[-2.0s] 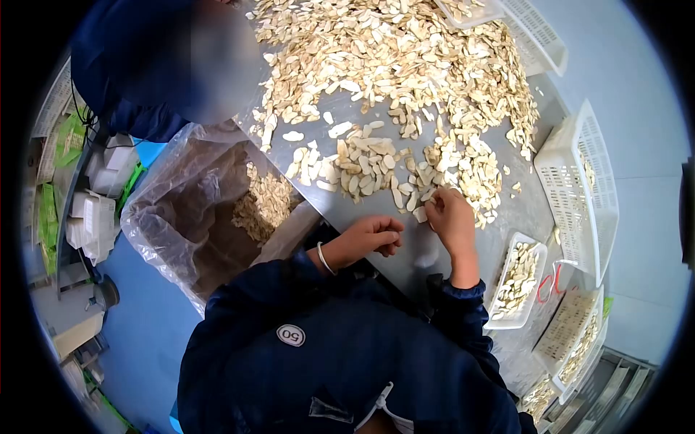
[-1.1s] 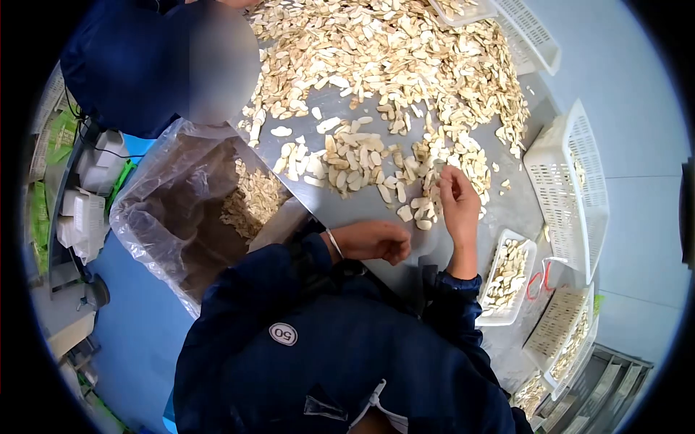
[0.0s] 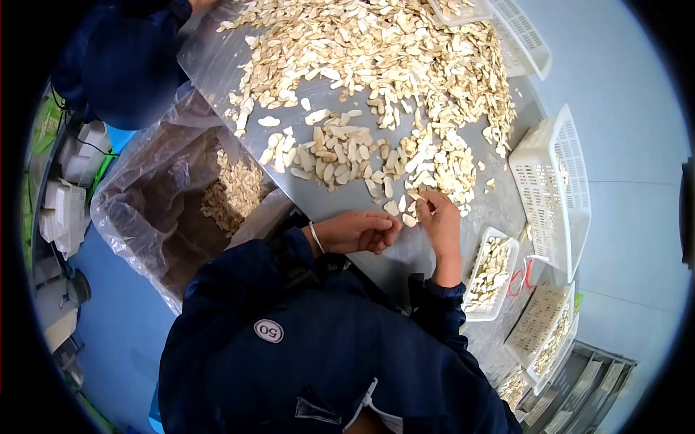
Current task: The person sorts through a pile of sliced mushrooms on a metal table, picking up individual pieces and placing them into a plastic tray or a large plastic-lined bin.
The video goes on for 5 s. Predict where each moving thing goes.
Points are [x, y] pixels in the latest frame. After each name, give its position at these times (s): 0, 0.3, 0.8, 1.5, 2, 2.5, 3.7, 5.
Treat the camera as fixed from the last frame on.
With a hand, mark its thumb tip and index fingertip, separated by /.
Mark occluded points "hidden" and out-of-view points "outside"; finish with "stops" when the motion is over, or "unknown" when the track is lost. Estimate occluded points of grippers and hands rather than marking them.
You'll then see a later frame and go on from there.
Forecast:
handful of mushroom slices: [409, 220] [409, 220] [408, 219] [377, 235] [375, 234] [374, 234] [384, 236] [374, 238]
left hand: [389, 222]/[398, 231] [388, 222]/[398, 231] [387, 225]/[387, 242] [389, 219]/[396, 235] [389, 220]/[396, 234] [389, 223]/[400, 232] [390, 224]/[400, 234] [389, 221]/[395, 237]
right hand: [423, 202]/[422, 195] [449, 186]/[443, 179] [407, 222]/[414, 216] [410, 202]/[409, 193] [401, 189]/[405, 186] [411, 165]/[413, 151] [440, 179]/[436, 188] [430, 157]/[429, 149]

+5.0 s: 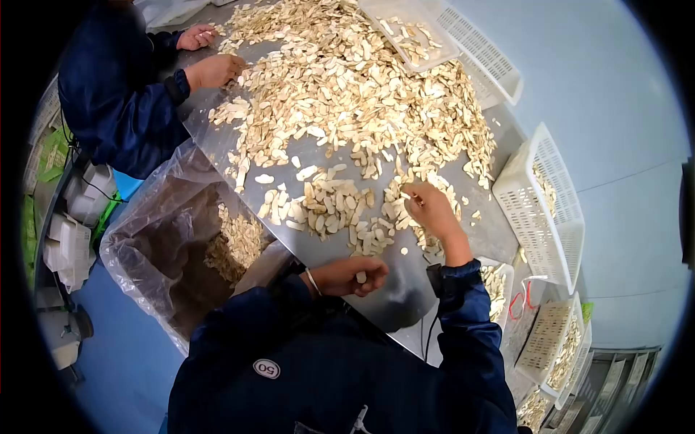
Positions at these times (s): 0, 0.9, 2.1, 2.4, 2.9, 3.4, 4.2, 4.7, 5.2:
right hand: [410, 200]/[409, 192] [382, 216]/[388, 201] [400, 204]/[405, 193] [398, 206]/[405, 201] [385, 215]/[388, 221] [417, 162]/[416, 164] [415, 201]/[408, 195] [416, 211]/[411, 202] [415, 221]/[415, 203]

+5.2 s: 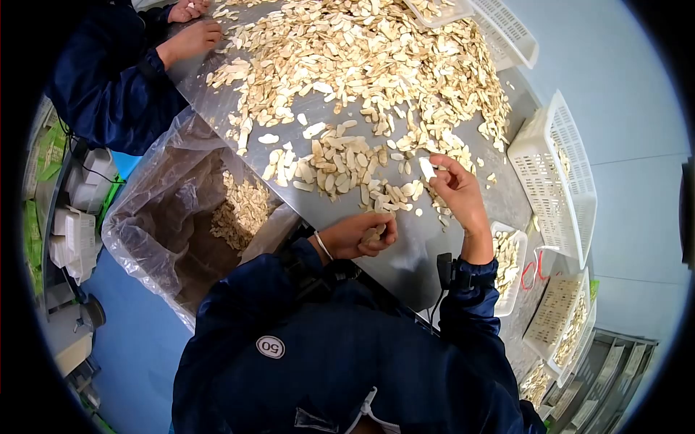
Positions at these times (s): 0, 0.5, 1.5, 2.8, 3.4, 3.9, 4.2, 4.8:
long pale mushroom slice: [427, 168] [393, 220] hidden hidden hidden hidden hidden hidden
pale mushroom slice: hidden hidden [412, 142] [394, 224] [391, 228] hidden hidden hidden
left hand: [388, 215]/[391, 234] [389, 208]/[402, 222] [391, 228]/[398, 231] [390, 214]/[396, 234] [390, 225]/[399, 241] [387, 226]/[402, 232] [388, 230]/[401, 235] [387, 235]/[400, 233]
right hand: [432, 180]/[431, 161] [413, 210]/[405, 198] [412, 152]/[406, 155] [401, 233]/[401, 224] [404, 218]/[409, 214] [378, 160]/[384, 156] [386, 167]/[387, 156] [422, 148]/[418, 142]

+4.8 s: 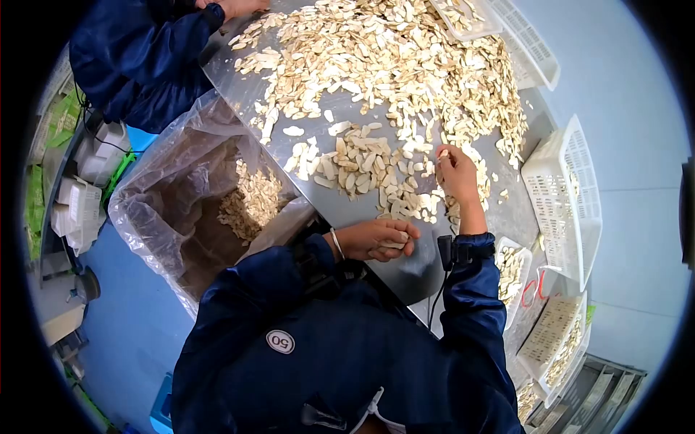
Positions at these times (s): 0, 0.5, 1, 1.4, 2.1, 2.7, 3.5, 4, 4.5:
right hand: [443, 157]/[439, 151] [439, 151]/[437, 155] [431, 157]/[433, 153] [428, 159]/[430, 158] [410, 148]/[413, 140] [380, 144]/[378, 132] [435, 136]/[433, 127] [455, 161]/[453, 154] [450, 175]/[446, 171]

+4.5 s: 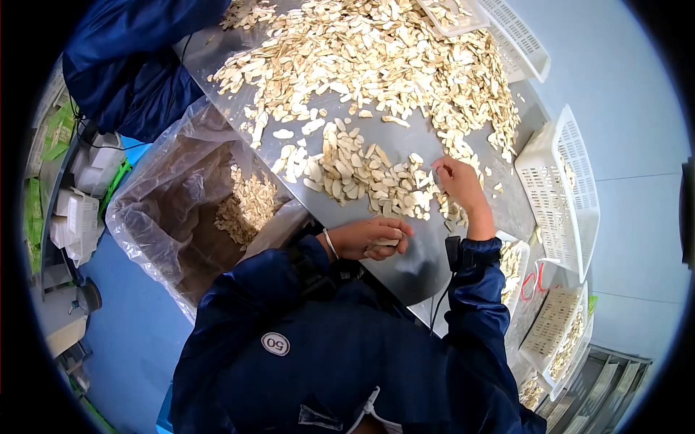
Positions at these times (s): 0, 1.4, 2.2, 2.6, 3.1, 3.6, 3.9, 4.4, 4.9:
broad pale mushroom slice: hidden hidden [434, 185] [388, 226] hidden hidden hidden hidden hidden
left hand: [398, 235]/[411, 235] [397, 230]/[405, 233] [399, 227]/[408, 232] [398, 215]/[410, 230] [401, 233]/[413, 235] stops
right hand: [441, 171]/[437, 167] [458, 172]/[454, 159] [440, 182]/[438, 185] [437, 190]/[433, 191] [427, 194]/[428, 192] [438, 182]/[439, 184] [438, 184]/[437, 187] [439, 199]/[439, 194] [434, 196]/[434, 196]

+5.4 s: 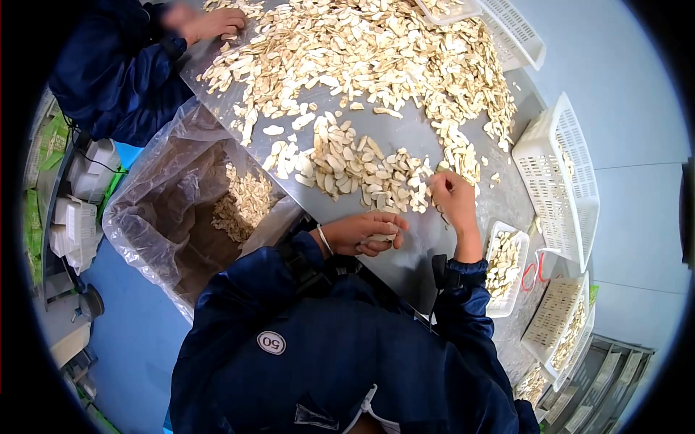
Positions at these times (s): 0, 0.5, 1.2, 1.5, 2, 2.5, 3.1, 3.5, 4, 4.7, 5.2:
oval pale mushroom slice: hidden hidden hidden hidden [445, 205] [447, 201] [450, 191] [396, 221] [397, 227] stops
left hand: [394, 228]/[406, 230] [394, 228]/[406, 230] [393, 227]/[405, 230] [395, 216]/[408, 224] [394, 227]/[404, 230] [394, 225]/[405, 229] [393, 225]/[404, 229] [396, 212]/[407, 223] [396, 226]/[407, 227] stops
right hand: [437, 178]/[438, 184] [428, 189]/[424, 177] [460, 186]/[460, 186] [454, 186]/[453, 185] [463, 195]/[460, 192] [449, 205]/[448, 207] [453, 200]/[446, 191] [442, 211]/[435, 207] [436, 223]/[443, 214] [444, 206]/[443, 203] [431, 216]/[436, 207]

